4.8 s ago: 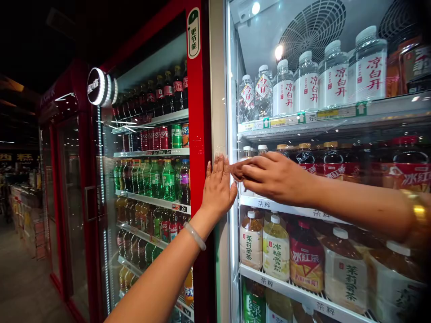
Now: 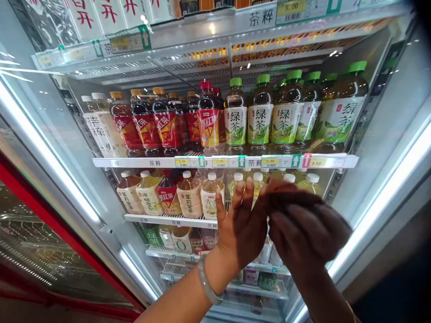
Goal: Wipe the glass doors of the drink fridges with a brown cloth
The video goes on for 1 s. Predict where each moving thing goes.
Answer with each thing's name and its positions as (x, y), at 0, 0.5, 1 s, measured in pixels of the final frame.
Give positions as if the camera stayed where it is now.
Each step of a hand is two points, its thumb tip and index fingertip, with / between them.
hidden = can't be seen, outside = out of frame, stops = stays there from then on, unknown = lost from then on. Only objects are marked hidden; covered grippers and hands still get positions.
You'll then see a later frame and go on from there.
brown cloth: (296, 200) (314, 207) (318, 220)
left hand: (260, 214)/(263, 190) (273, 230)/(278, 207) (281, 245)/(288, 223)
right hand: (274, 213)/(277, 218) (292, 226)/(299, 225) (302, 234)/(309, 239)

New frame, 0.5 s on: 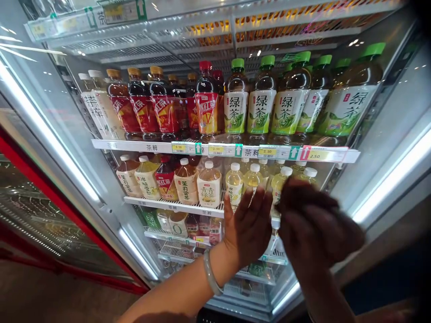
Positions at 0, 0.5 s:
brown cloth: (306, 199) (309, 213)
left hand: (263, 219)/(270, 196) (271, 233)/(279, 213)
right hand: (282, 216)/(289, 215) (292, 225)/(298, 230)

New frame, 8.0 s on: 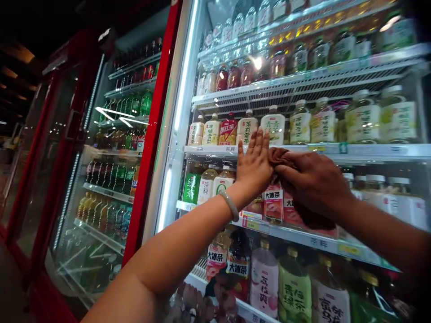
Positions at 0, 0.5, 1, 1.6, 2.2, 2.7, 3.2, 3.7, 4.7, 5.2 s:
brown cloth: (290, 175) (316, 167) (335, 161) outside outside outside outside outside (369, 242) (359, 217)
left hand: (273, 155)/(268, 131) (286, 160)/(278, 137) (303, 164)/(299, 140) (355, 162)/(351, 131) (354, 161)/(353, 130) (356, 165)/(353, 134) (364, 223)/(380, 195) (364, 229)/(374, 198) (375, 258)/(384, 213) (348, 226)/(372, 221)
right hand: (286, 171)/(283, 164) (308, 157)/(300, 152) (327, 152)/(319, 146) outside/(430, 146) outside outside outside outside (384, 228)/(356, 205) outside/(391, 180)

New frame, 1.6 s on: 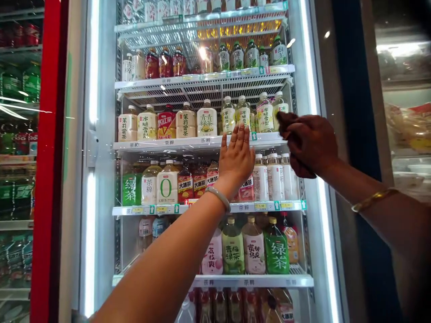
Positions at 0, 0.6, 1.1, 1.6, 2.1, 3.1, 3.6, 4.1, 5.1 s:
brown cloth: (294, 142) (320, 157) (329, 167) (324, 191) (300, 211) (256, 202) (254, 188) (231, 185) (224, 193)
left hand: (251, 150)/(248, 128) (251, 150)/(249, 127) (252, 152)/(250, 130) (258, 191)/(263, 171) (258, 195)/(259, 173) (258, 212)/(258, 182) (249, 195)/(260, 189) (242, 207)/(242, 193) (227, 195)/(239, 183)
right hand: (288, 143)/(286, 137) (314, 156)/(315, 147) (312, 161)/(311, 152) (314, 189)/(314, 180) (290, 206)/(289, 201) (260, 192)/(251, 180) (276, 172)/(265, 160) (253, 178)/(247, 160) (245, 179)/(237, 163)

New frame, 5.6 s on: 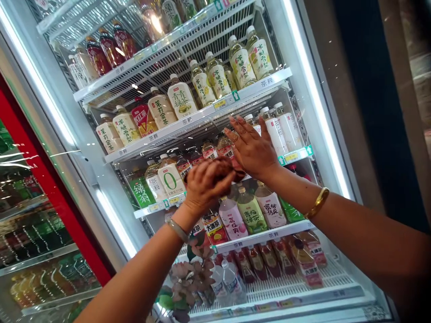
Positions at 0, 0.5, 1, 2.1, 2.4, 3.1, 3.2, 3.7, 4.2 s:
brown cloth: (217, 172) (216, 161) (208, 173) (191, 157) (215, 190) (195, 154) (197, 157) (192, 157) (186, 162)
left hand: (221, 177)/(232, 170) (230, 175)/(228, 164) (218, 175)/(222, 163) (198, 164)/(200, 157) (226, 191)/(231, 188) (200, 163)/(196, 154) (205, 166)/(201, 158) (198, 166)/(197, 160) (192, 167)/(189, 160)
right hand: (234, 146)/(222, 130) (233, 152)/(218, 136) (230, 157)/(220, 136) (230, 160)/(220, 140) (229, 160)/(220, 139) (226, 165)/(214, 145) (225, 165)/(213, 145) (225, 165)/(214, 145) (211, 164)/(201, 145)

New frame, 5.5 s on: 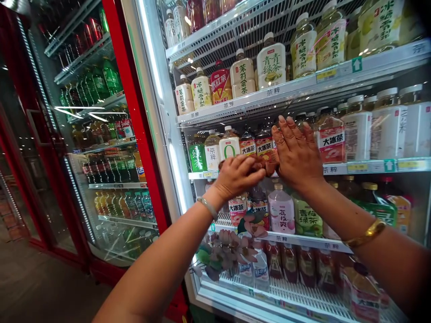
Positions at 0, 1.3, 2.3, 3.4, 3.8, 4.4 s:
brown cloth: (253, 166) (218, 141) (199, 149) (218, 184) (220, 182) (253, 187)
left hand: (256, 172)/(259, 168) (220, 154)/(218, 146) (203, 158)/(196, 150) (222, 188)/(214, 183) (230, 190)/(218, 181) (261, 198)/(251, 185)
right hand: (274, 151)/(272, 125) (233, 148)/(223, 129) (233, 149)/(221, 128) (234, 148)/(221, 128) (236, 151)/(221, 131) (274, 192)/(262, 174)

